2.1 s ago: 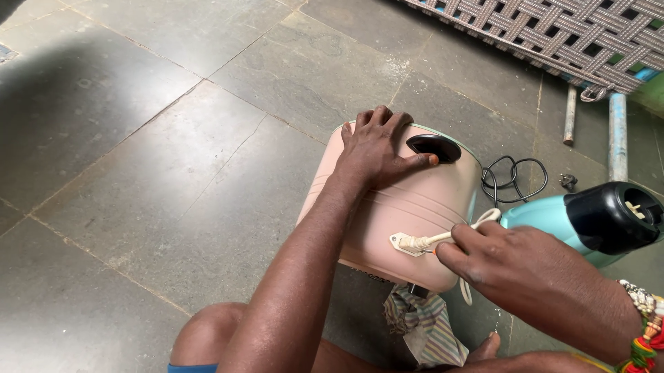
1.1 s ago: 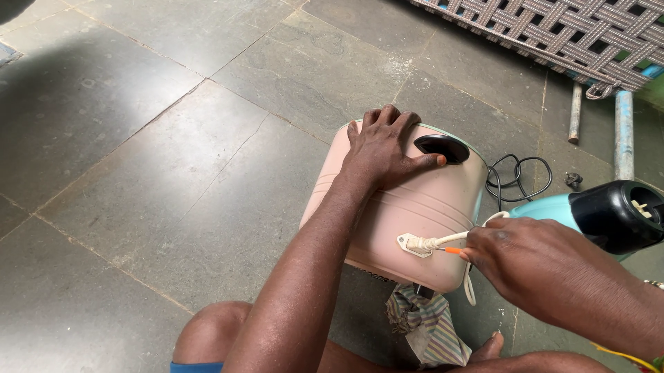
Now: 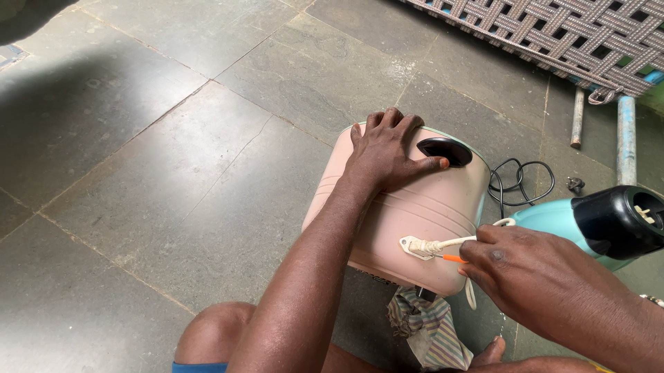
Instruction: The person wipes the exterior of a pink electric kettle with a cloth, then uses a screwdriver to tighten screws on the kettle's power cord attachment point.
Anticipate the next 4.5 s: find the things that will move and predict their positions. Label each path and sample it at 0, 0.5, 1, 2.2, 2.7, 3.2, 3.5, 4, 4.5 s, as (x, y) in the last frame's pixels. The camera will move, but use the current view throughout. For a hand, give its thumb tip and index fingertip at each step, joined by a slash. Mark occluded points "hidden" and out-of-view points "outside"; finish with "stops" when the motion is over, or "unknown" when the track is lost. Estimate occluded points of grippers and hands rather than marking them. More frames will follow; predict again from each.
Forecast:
orange and green screwdriver: (458, 259) (450, 257) (444, 256) (450, 257) (446, 258) (452, 258) (456, 259) (443, 256) (458, 261)
right hand: (469, 280)/(478, 266) (459, 264)/(498, 275) (493, 285)/(472, 257) (460, 272)/(481, 266) (493, 291)/(476, 267) (471, 277)/(485, 268) (483, 280)/(482, 265) (489, 286)/(474, 260) (496, 286)/(489, 267)

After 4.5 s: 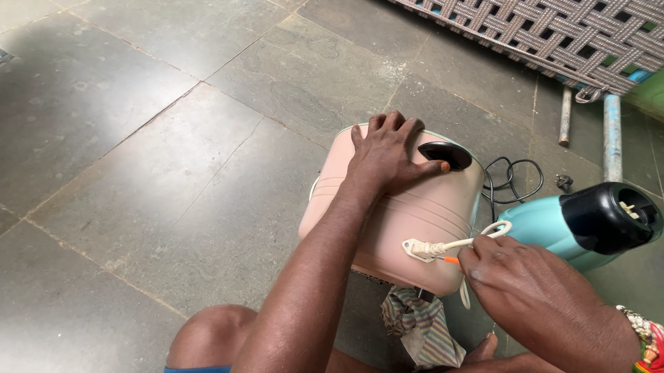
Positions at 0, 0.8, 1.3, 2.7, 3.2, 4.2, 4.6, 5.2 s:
right hand: (490, 284)/(484, 266) (492, 283)/(473, 257) (486, 291)/(464, 266) (469, 268)/(492, 281) (472, 269)/(499, 267) (489, 287)/(484, 262) (485, 279)/(477, 262) (471, 283)/(480, 256)

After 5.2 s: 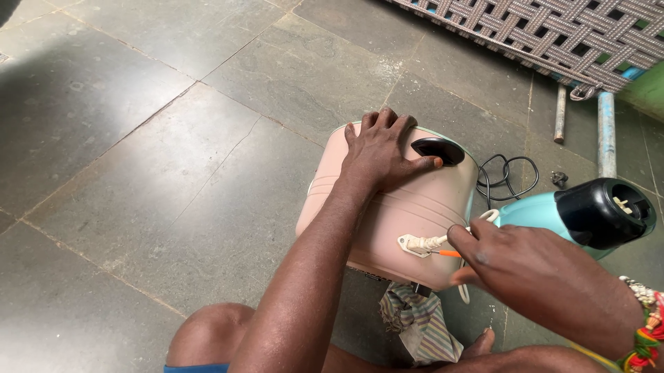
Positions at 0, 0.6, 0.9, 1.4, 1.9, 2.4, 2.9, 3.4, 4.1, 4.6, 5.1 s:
right hand: (466, 279)/(475, 252) (488, 274)/(475, 257) (492, 279)/(473, 255) (486, 275)/(480, 258) (485, 274)/(473, 256) (492, 282)/(469, 254) (493, 284)/(467, 256) (483, 270)/(467, 255) (489, 285)/(477, 260) (495, 279)/(472, 255) (474, 278)/(474, 263)

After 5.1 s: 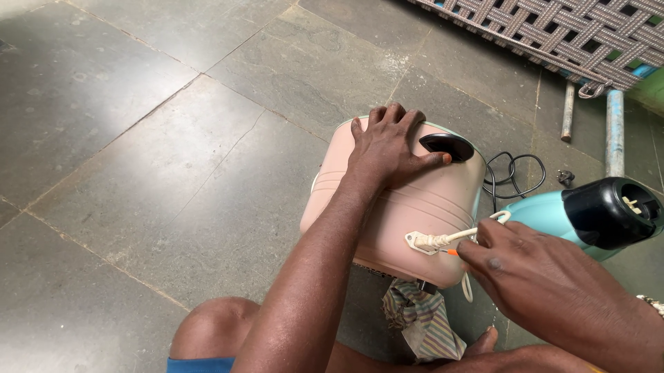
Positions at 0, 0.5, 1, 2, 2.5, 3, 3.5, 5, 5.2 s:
orange and green screwdriver: (453, 253) (457, 253) (455, 254) (487, 261) (461, 252) (487, 279) (472, 273) (476, 259) (476, 259)
pink electric kettle: (397, 202) (397, 202) (397, 202) (399, 201) (410, 198) (415, 200) (419, 199) (412, 200) (411, 200)
right hand: (481, 277)/(482, 262) (494, 281)/(470, 258) (484, 281)/(481, 263) (467, 283)/(483, 264) (442, 256)/(442, 242) (464, 275)/(456, 278) (478, 295)/(467, 278) (503, 270)/(508, 263) (501, 269)/(508, 265)

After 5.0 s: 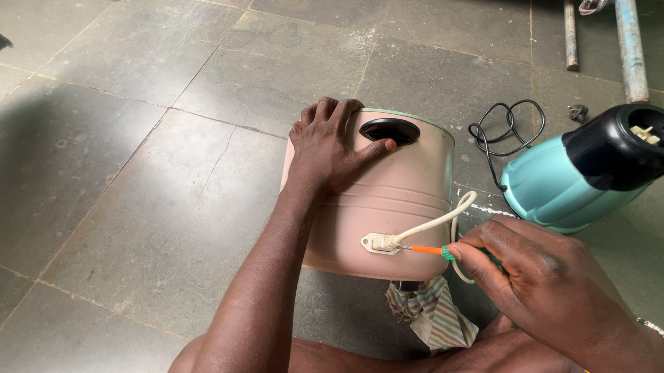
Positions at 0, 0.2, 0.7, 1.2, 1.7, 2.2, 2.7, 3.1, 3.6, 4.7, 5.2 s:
orange and green screwdriver: (436, 251) (434, 251) (433, 251) (430, 245) (419, 244) (421, 242) (424, 244) (424, 242) (424, 245) stops
right hand: (464, 260)/(472, 248) (460, 259)/(470, 252) (457, 258)/(472, 250) (452, 240)/(473, 237) (435, 251)/(463, 239) (456, 257)/(442, 234) (447, 259)/(468, 244) (451, 262)/(452, 242) (447, 266)/(472, 256) (469, 265)/(451, 242) (452, 272)/(449, 243)

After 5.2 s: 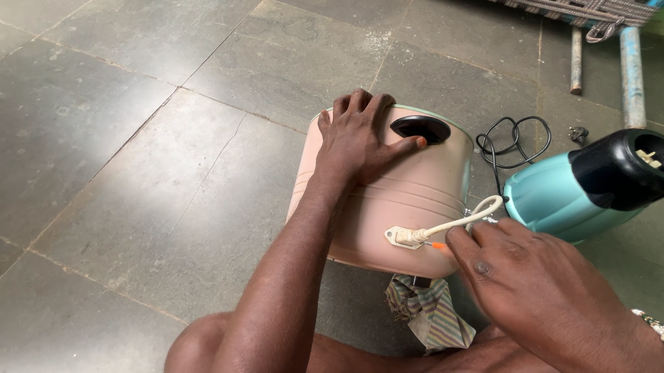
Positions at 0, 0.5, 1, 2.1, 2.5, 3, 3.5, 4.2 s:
right hand: (471, 273)/(468, 245) (483, 271)/(461, 243) (486, 270)/(465, 247) (482, 275)/(466, 251) (484, 273)/(457, 244) (477, 267)/(466, 247) (461, 280)/(458, 242) (480, 268)/(475, 241)

